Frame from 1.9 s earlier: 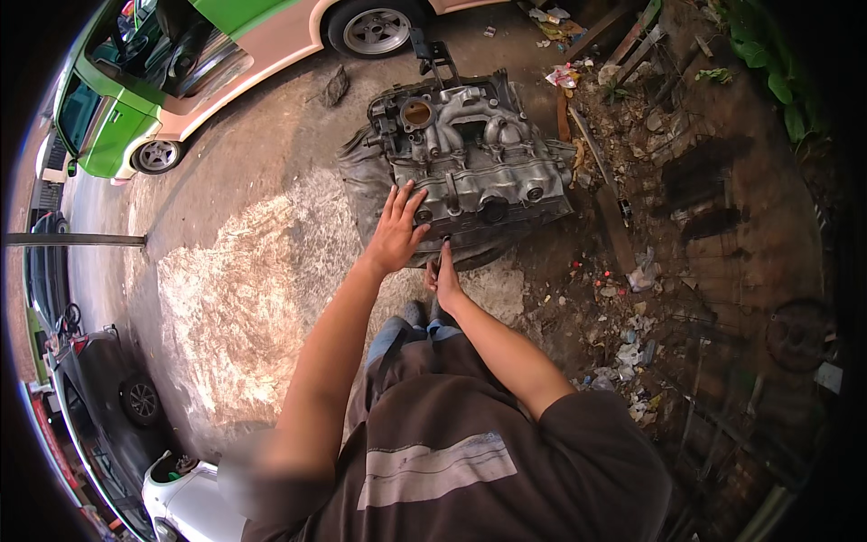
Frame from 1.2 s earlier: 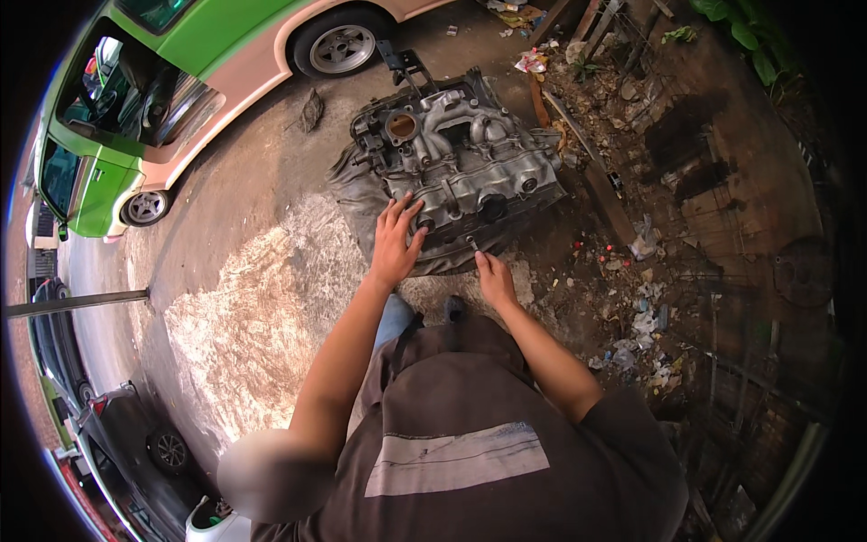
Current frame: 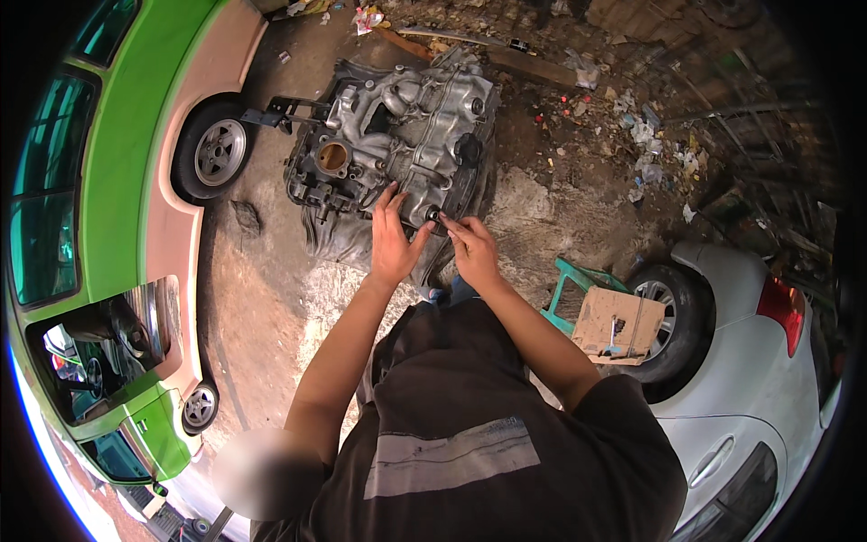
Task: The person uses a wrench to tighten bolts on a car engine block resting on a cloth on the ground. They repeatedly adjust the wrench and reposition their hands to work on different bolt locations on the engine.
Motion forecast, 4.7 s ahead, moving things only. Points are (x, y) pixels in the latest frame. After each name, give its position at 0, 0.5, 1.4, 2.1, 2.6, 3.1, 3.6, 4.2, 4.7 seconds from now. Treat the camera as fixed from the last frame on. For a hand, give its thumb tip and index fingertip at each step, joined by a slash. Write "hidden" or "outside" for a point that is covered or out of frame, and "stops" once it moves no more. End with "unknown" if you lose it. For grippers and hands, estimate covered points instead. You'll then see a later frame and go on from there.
small silver wrench: (444, 224) (441, 222) (457, 236) (440, 226) (436, 223) (438, 223) (439, 225) (442, 230) (457, 218)
left hand: (428, 223)/(403, 193) (423, 208)/(399, 168) (429, 194)/(425, 148) (438, 183)/(434, 161) (405, 179)/(415, 156) (404, 177)/(400, 154) stops
right hand: (451, 233)/(442, 213) (447, 241)/(436, 214) (458, 250)/(462, 248) (438, 242)/(445, 236) (430, 241)/(443, 224) (431, 240)/(441, 218) (436, 232)/(446, 214) (445, 223)/(447, 219) (451, 224)/(463, 217)

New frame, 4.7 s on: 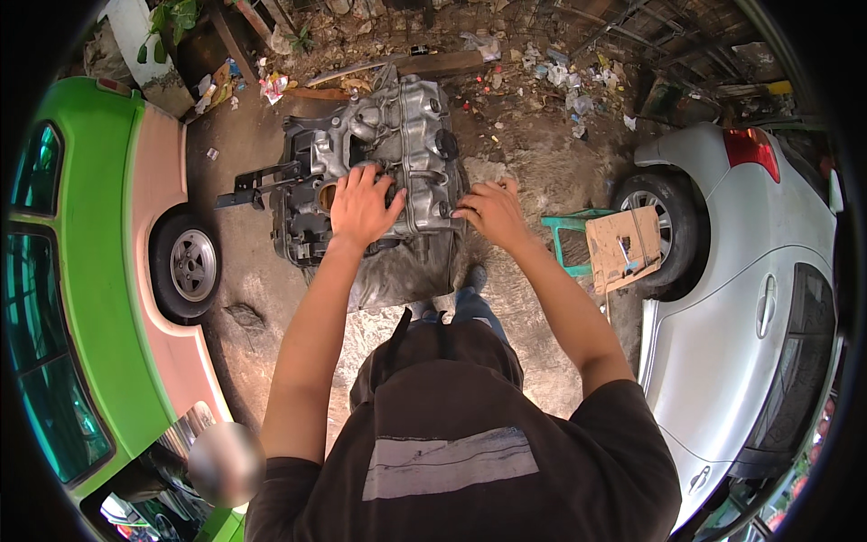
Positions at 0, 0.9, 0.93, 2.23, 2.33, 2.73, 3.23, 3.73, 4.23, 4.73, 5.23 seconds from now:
small silver wrench: (459, 210) (441, 205) (442, 206) (448, 200) (450, 201) (466, 241) (479, 247) (454, 225) (448, 228) (449, 236) (445, 237)
right hand: (456, 217)/(463, 207) (446, 208)/(443, 206) (445, 207)/(443, 206) (455, 216)/(452, 179) (455, 219)/(452, 180) (453, 252)/(473, 247) (471, 251)/(479, 257) (456, 243)/(452, 217) (442, 250)/(446, 216) (453, 237)/(446, 214) (448, 240)/(446, 219)

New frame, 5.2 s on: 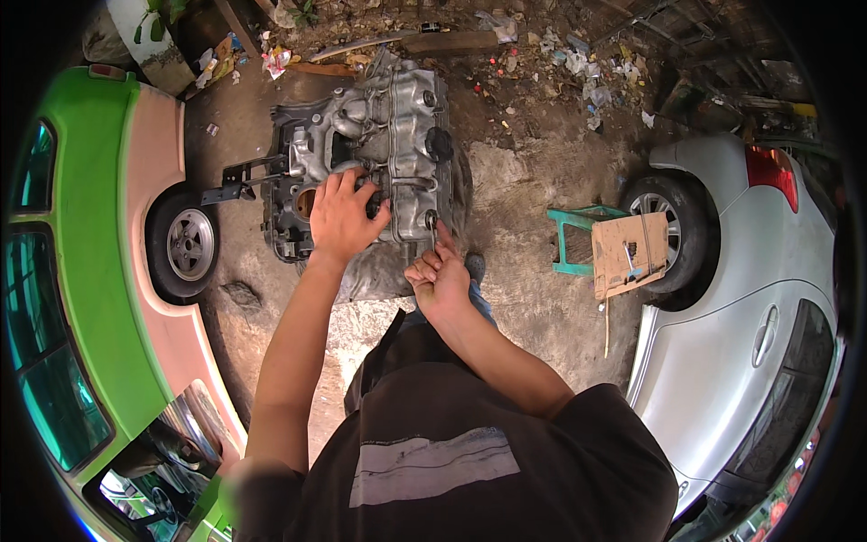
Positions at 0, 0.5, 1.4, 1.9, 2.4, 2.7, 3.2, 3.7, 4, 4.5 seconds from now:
small silver wrench: (435, 241) (433, 238) (447, 211) (461, 207) (497, 177) (475, 147) (460, 130) (461, 114) (434, 100) (421, 111)
left hand: (384, 204)/(373, 189) (383, 206)/(372, 190) (398, 182)/(392, 168) (397, 187)/(382, 178) (400, 164)/(373, 149) (403, 160)/(376, 146) (404, 163)/(388, 155) (411, 156)/(386, 153) (448, 123)/(390, 118) (440, 115)/(391, 119)
right hand: (438, 246)/(438, 222) (434, 239)/(434, 220) (426, 214)/(431, 214) (456, 215)/(453, 217) (503, 181)/(492, 186) (484, 152)/(473, 149) (461, 134)/(455, 134) (452, 121)/(459, 115) (439, 105)/(433, 90) (419, 104)/(413, 104)

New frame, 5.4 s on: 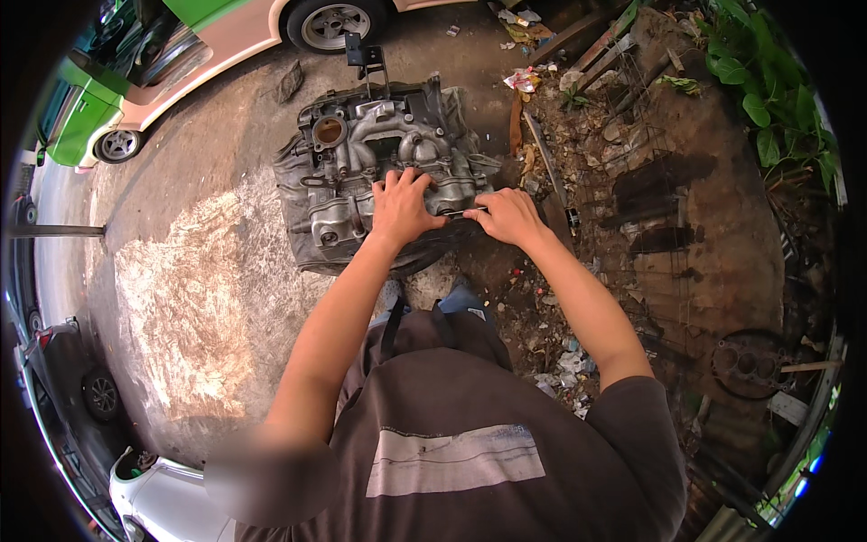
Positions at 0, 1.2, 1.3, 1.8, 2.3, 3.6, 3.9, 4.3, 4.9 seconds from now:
left hand: (439, 223)/(429, 186) (440, 221)/(429, 185) (440, 221)/(429, 187) (433, 205)/(427, 188) (413, 193)/(421, 185) stops
right hand: (465, 216)/(483, 213) (454, 208)/(463, 203) (460, 209)/(471, 205) (470, 216)/(480, 220) (462, 211)/(481, 207) (463, 217)/(484, 212) (458, 208)/(480, 200) (466, 215)/(486, 214) (464, 222)/(489, 219)

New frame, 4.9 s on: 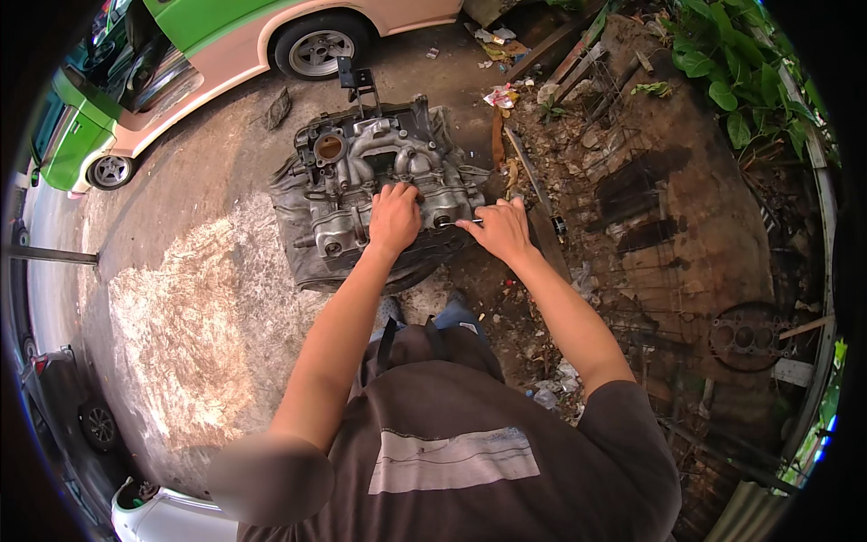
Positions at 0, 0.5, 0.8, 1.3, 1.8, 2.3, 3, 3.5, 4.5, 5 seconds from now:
small silver wrench: (467, 222) (442, 215) (446, 217) (455, 212) (476, 209) (459, 211) (447, 225) (447, 223) (476, 232) (462, 253)
left hand: (412, 203)/(417, 198) (414, 204)/(418, 198) (414, 207)/(417, 200) (406, 212)/(411, 202) (424, 222)/(417, 202) (433, 233)/(418, 196) (430, 233)/(415, 200) (430, 230)/(413, 198) (420, 213)/(412, 199) (430, 254)/(426, 244)
right hand: (458, 229)/(481, 225) (441, 214)/(455, 211) (444, 205)/(459, 206) (443, 201)/(466, 176) (466, 202)/(475, 180) (462, 188)/(462, 181) (453, 201)/(464, 214) (459, 197)/(468, 214) (463, 229)/(471, 240) (462, 250)/(459, 245)

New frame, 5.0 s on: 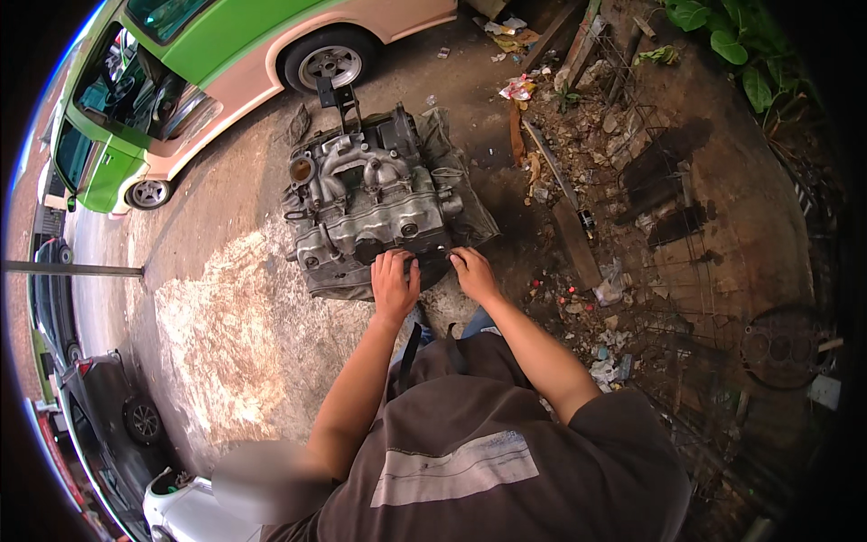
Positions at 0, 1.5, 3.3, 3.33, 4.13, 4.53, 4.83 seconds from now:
left hand: (410, 261)/(405, 252) (435, 260)/(433, 266) (396, 249)/(339, 256) (396, 249)/(339, 256) (397, 245)/(341, 262) (413, 248)/(347, 262) (410, 250)/(344, 246)
right hand: (452, 255)/(452, 250) (442, 268)/(443, 265) (445, 268)/(451, 273) (443, 268)/(446, 276) (447, 261)/(451, 260) (451, 251)/(457, 249) (447, 247)/(458, 246)

